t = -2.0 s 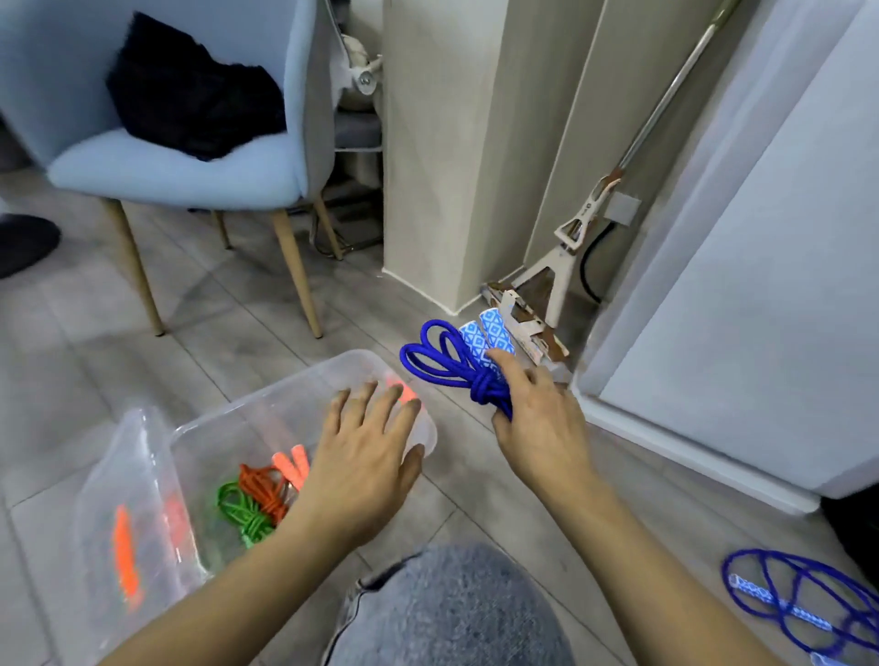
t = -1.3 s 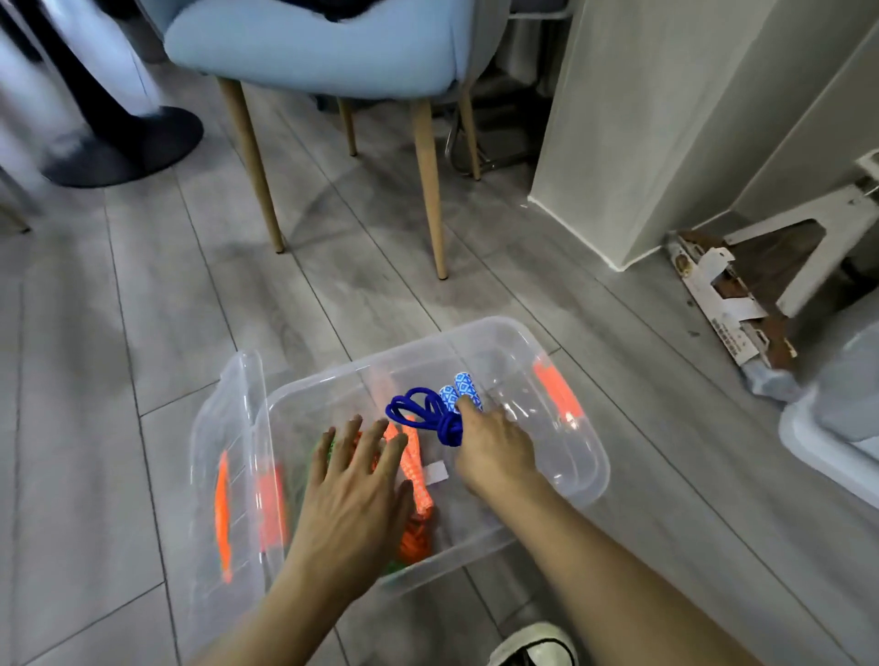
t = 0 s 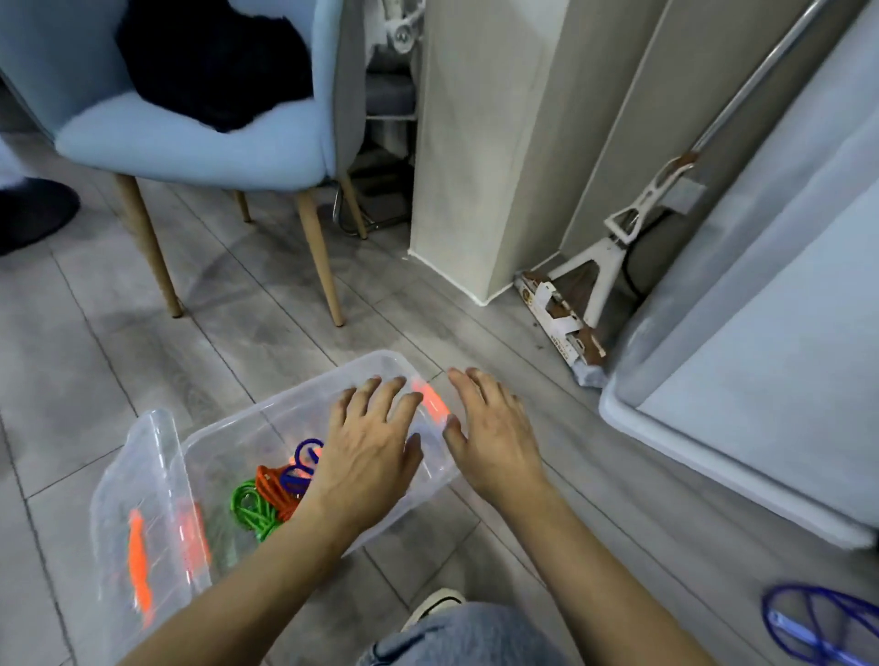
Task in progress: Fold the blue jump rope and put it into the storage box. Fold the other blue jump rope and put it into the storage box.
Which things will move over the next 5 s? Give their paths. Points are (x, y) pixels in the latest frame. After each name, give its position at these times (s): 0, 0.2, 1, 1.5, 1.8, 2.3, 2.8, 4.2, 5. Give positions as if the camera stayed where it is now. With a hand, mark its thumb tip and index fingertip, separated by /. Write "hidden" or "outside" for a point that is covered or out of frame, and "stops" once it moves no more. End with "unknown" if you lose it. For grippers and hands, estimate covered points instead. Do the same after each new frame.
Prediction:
blue jump rope with patterned handles: (824, 628) (824, 628) (824, 628) (824, 628) (824, 628) (824, 628) (751, 625) (805, 624) (864, 632)
left hand: (420, 436)/(420, 397) (505, 423)/(507, 376) outside outside outside outside/(790, 649) (710, 655)/(701, 634) (864, 554)/(841, 542) outside
right hand: (460, 417)/(462, 369) (541, 409)/(547, 352) outside outside outside outside (717, 638)/(718, 604) outside outside

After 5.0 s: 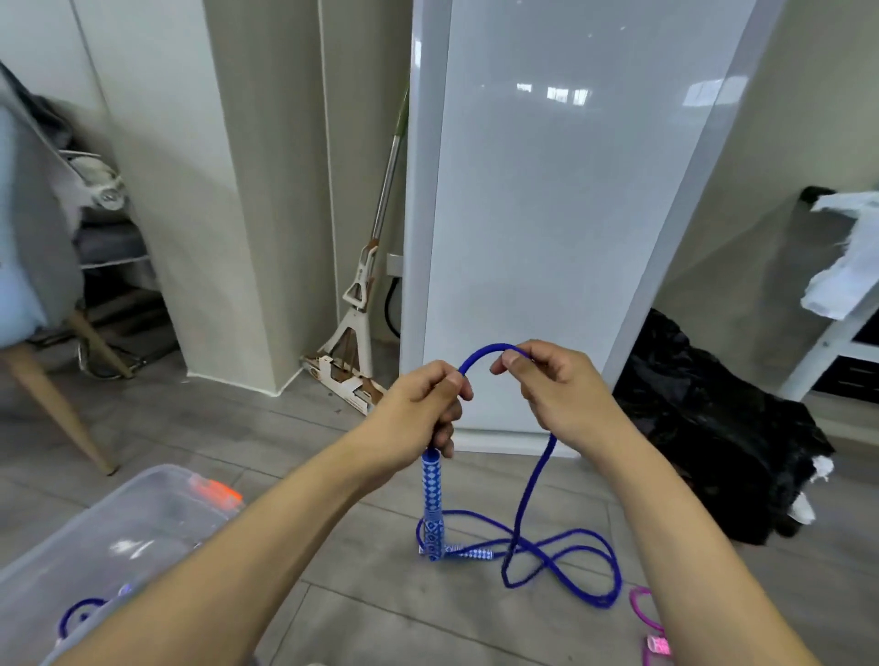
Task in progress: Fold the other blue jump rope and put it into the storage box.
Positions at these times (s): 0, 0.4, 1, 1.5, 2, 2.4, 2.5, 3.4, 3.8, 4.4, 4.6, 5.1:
blue jump rope with patterned handles: (501, 481) (491, 472) (448, 478) (428, 447) (444, 451) (450, 452) (451, 453) (439, 430) (434, 426) (404, 409) (352, 391) (450, 411)
left hand: (446, 370)/(461, 394) (363, 349)/(383, 362) (440, 387)/(456, 396) (351, 346)/(367, 346) (432, 389)/(443, 401) (449, 406)/(456, 421) (448, 406)/(452, 421) (433, 394)/(452, 402) (430, 390)/(444, 397) (376, 359)/(394, 365) (321, 346)/(336, 344) (439, 383)/(449, 395)
right hand: (507, 355)/(497, 377) (554, 385)/(542, 409) (452, 396)/(441, 407) (462, 448)/(462, 479) (456, 401)/(457, 426) (458, 403)/(469, 436) (456, 405)/(469, 439) (475, 390)/(462, 382) (450, 392)/(447, 395) (435, 417)/(434, 433) (475, 448)/(480, 485) (471, 386)/(474, 412)

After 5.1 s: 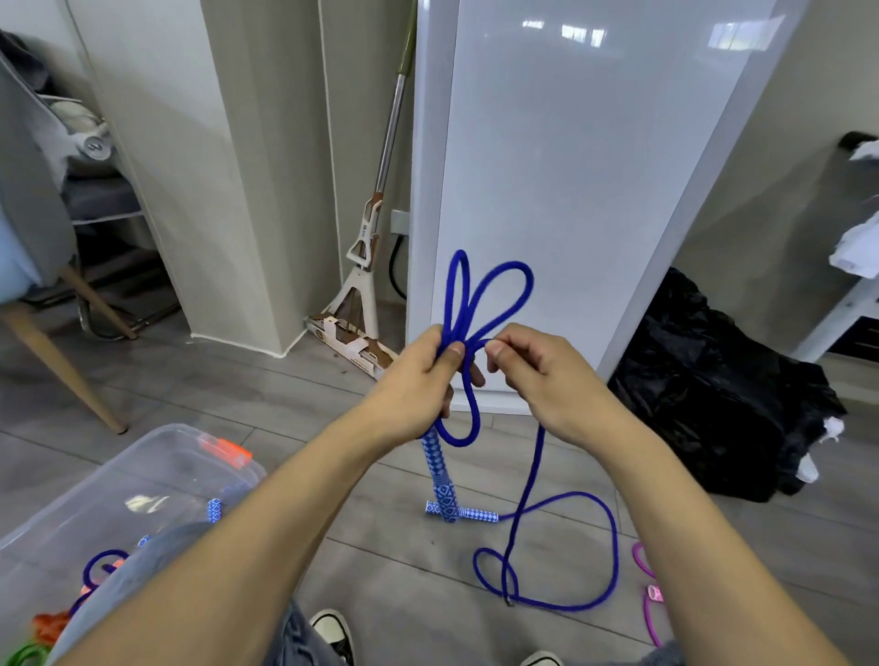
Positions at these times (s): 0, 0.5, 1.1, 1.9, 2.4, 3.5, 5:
blue jump rope with patterned handles: (464, 371) (465, 375) (366, 338) (445, 365) (387, 337) (454, 372) (374, 332)
left hand: (456, 341)/(466, 354) (473, 354)/(485, 371) (353, 293)/(366, 307) (450, 338)/(464, 361) (372, 301)/(390, 309) (467, 372)/(467, 385) (374, 300)/(383, 307)
right hand: (490, 344)/(493, 372) (488, 349)/(487, 372) (544, 362)/(554, 394) (457, 356)/(461, 378) (450, 389)/(460, 431) (475, 369)/(486, 394) (453, 380)/(462, 420)

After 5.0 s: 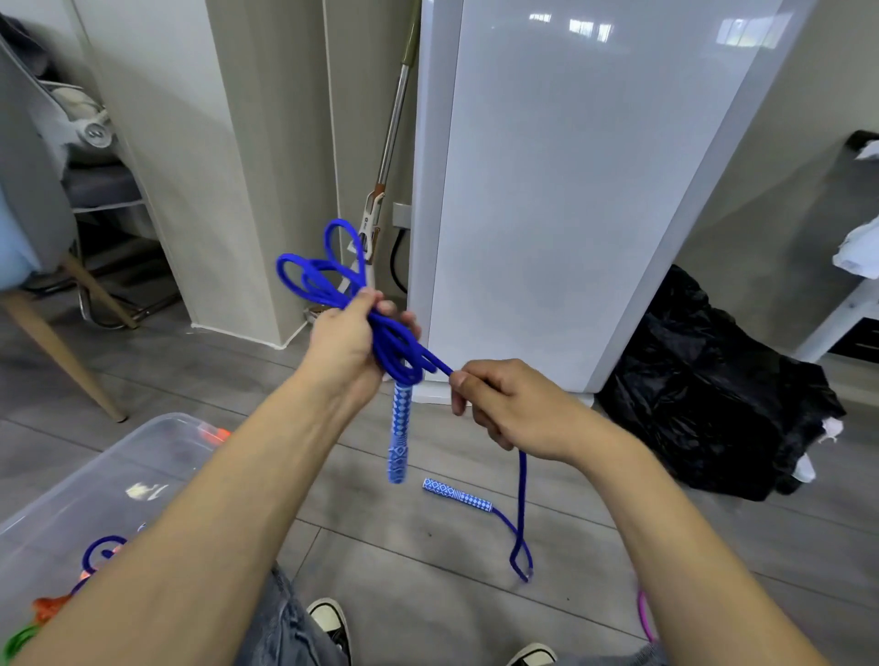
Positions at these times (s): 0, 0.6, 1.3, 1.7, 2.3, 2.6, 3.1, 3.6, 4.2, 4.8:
blue jump rope with patterned handles: (374, 323) (430, 337) (396, 317) (378, 324) (437, 349) (347, 310) (391, 324) (434, 367) (433, 428) (424, 345)
left hand: (375, 291)/(383, 298) (445, 321)/(451, 327) (393, 292)/(401, 311) (390, 305)/(406, 316) (445, 322)/(453, 345) (339, 280)/(348, 290) (401, 308)/(400, 325) (436, 363)/(427, 377) (418, 436)/(422, 438) (430, 345)/(431, 338)
right hand: (453, 372)/(461, 412) (476, 354)/(477, 372) (502, 342)/(512, 378) (534, 325)/(530, 354) (456, 359)/(456, 391) (486, 387)/(499, 424) (522, 331)/(518, 360) (561, 307)/(554, 323) (535, 334)/(537, 339) (477, 375)/(469, 386)

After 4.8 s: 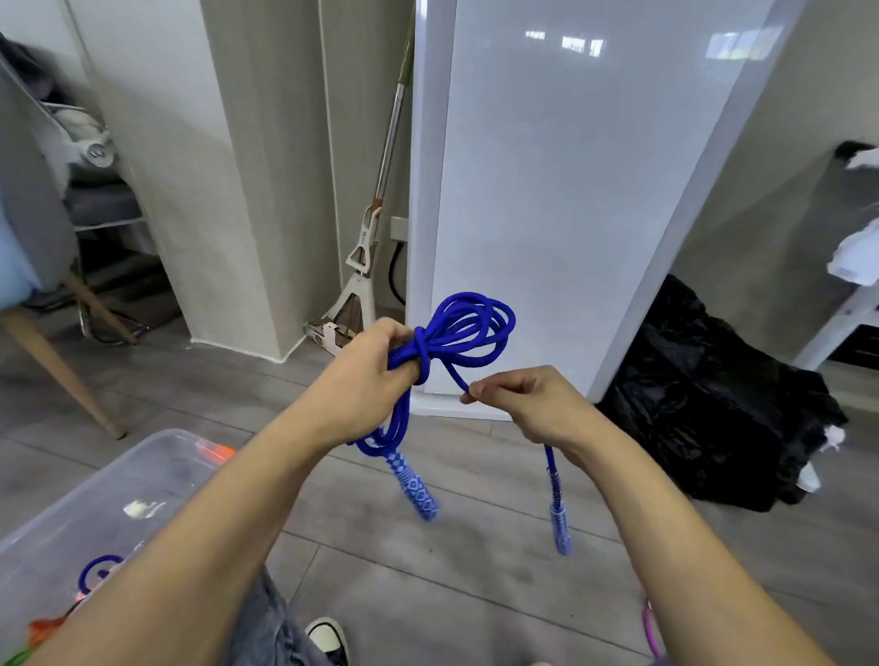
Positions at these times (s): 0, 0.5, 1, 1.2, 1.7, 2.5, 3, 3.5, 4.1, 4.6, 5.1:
blue jump rope with patterned handles: (419, 360) (403, 356) (484, 389) (429, 359) (458, 450) (428, 345) (445, 362) (440, 345) (412, 362) (429, 375) (433, 358)
left hand: (425, 359)/(426, 352) (400, 356)/(396, 346) (483, 406)/(481, 385) (434, 356)/(415, 345) (440, 456)/(443, 438) (431, 356)/(430, 342) (452, 373)/(452, 359) (428, 365)/(420, 382) (411, 365)/(420, 371) (431, 381)/(438, 389) (448, 352)/(455, 373)
right hand: (472, 389)/(464, 400) (453, 400)/(449, 409) (513, 362)/(519, 380) (460, 383)/(439, 405) (482, 400)/(489, 406) (488, 381)/(497, 402) (470, 353)/(475, 370) (540, 319)/(538, 335) (602, 326)/(587, 321) (557, 286)/(540, 294) (514, 306)/(524, 309)

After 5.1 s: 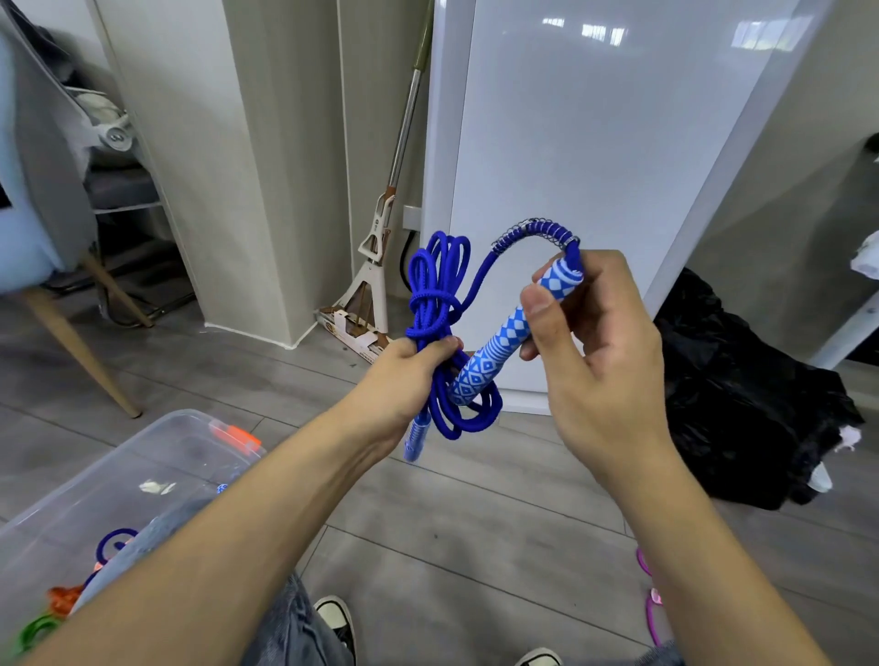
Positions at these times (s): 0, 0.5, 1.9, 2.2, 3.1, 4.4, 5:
blue jump rope with patterned handles: (446, 341) (415, 331) (385, 346) (396, 344) (339, 319) (377, 403) (363, 382)
left hand: (461, 336)/(467, 357) (426, 328)/(432, 357) (390, 314)/(420, 318) (408, 315)/(431, 315) (334, 282)/(345, 290) (382, 355)/(401, 376) (379, 365)/(394, 359)
right hand: (532, 287)/(541, 291) (457, 345)/(463, 329) (410, 414)/(426, 361) (407, 385)/(406, 388) (411, 409)/(428, 436) (417, 396)/(403, 386) (411, 419)/(361, 395)

